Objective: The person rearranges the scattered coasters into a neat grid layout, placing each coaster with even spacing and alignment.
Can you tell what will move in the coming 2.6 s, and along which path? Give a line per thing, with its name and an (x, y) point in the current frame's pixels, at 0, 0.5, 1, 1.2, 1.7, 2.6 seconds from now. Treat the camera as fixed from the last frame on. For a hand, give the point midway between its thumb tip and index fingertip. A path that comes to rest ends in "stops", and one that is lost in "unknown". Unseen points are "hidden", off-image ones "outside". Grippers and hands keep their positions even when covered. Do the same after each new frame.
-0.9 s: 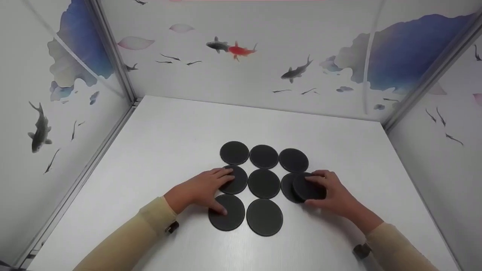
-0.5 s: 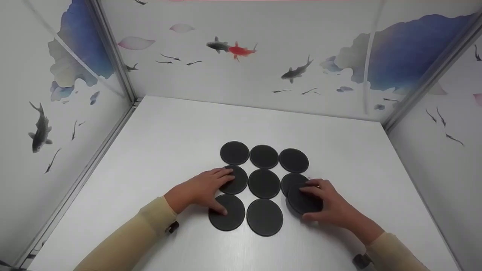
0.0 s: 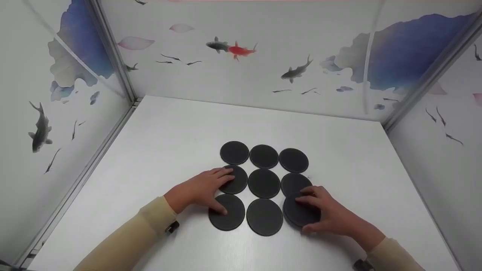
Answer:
round black coaster: (302, 212) (301, 217) (301, 219) stops
right hand: (302, 215) (302, 221) (302, 224) stops

